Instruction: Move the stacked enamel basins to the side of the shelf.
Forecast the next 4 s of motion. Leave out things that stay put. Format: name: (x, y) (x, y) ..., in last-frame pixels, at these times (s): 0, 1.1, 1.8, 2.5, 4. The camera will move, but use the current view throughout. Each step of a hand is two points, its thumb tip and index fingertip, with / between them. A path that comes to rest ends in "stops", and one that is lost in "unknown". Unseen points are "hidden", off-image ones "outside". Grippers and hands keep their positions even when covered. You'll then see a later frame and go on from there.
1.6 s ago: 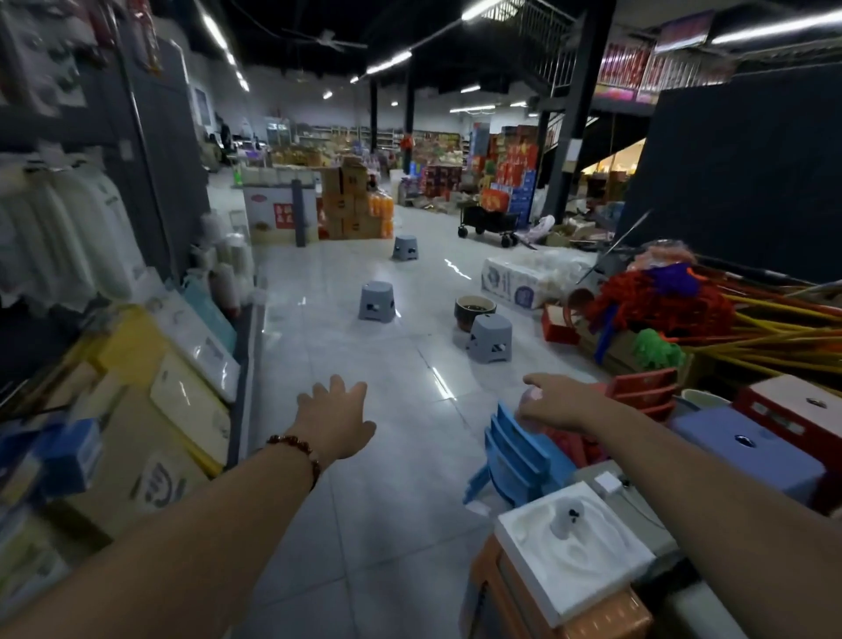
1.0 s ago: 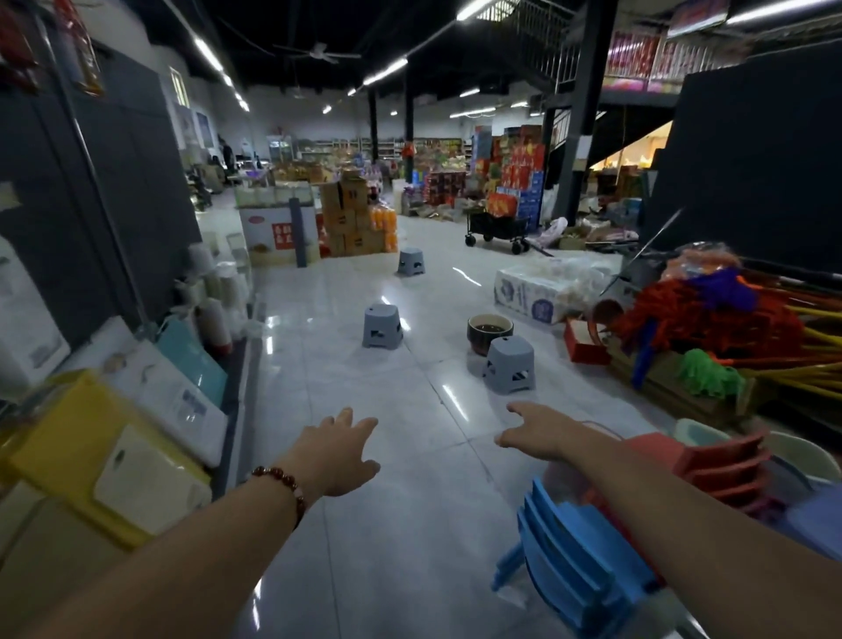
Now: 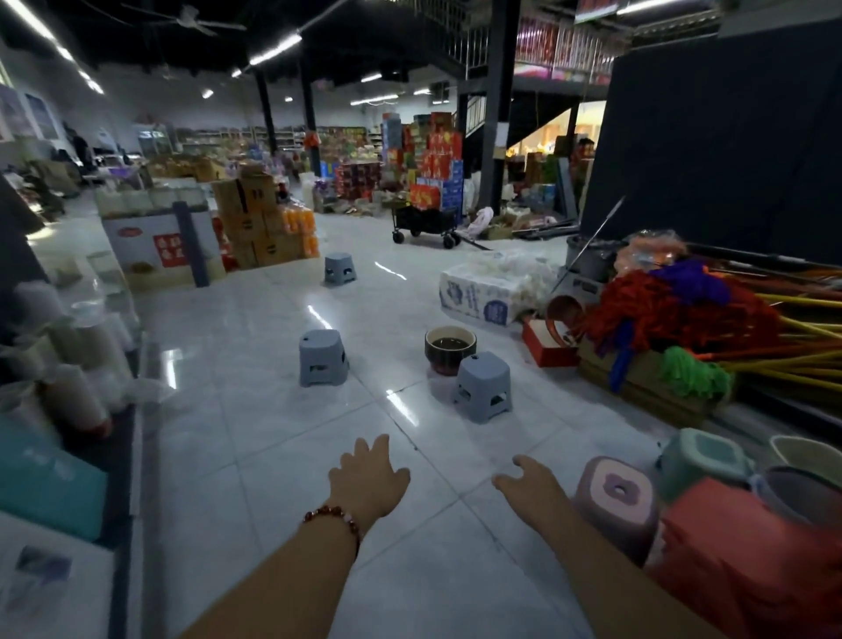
left hand: (408, 468)/(385, 434) (397, 332)/(386, 317) (419, 297)/(411, 287) (431, 282)/(425, 275) (431, 325)/(426, 334)
right hand: (491, 477)/(512, 460) (437, 343)/(450, 337) (459, 300)/(466, 301) (460, 279)/(468, 277) (460, 336)/(463, 343)

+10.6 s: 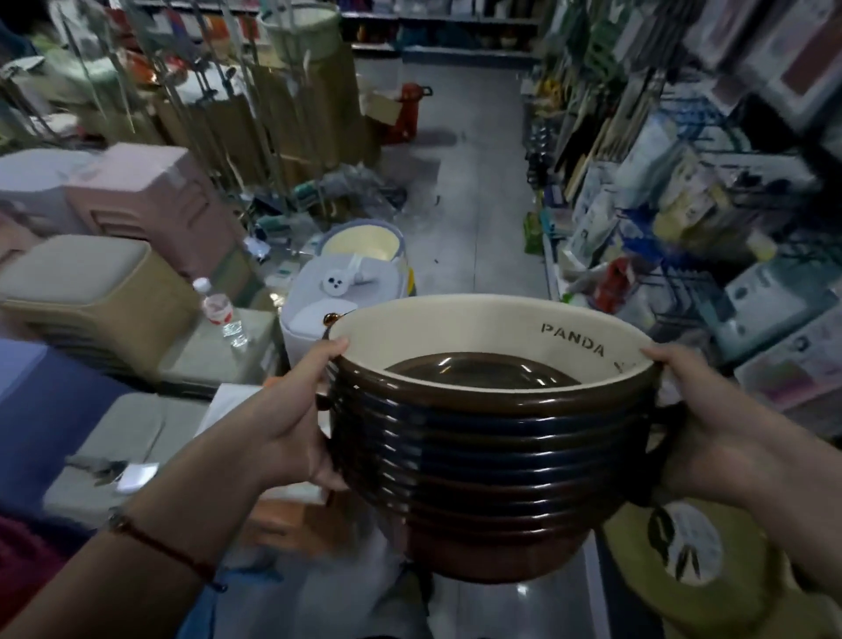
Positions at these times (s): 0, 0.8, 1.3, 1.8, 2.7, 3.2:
dark brown ribbed PANDA basin: (491, 428) (503, 208) (501, 162) (444, 146) (344, 178) (351, 230)
left hand: (356, 343)/(370, 393) (437, 164)/(439, 212) unknown
right hand: (614, 349)/(588, 399) (576, 172)/(561, 206) (548, 112)/(543, 150) (470, 114)/(476, 146) (356, 154)/(360, 164) (376, 210)/(377, 212)

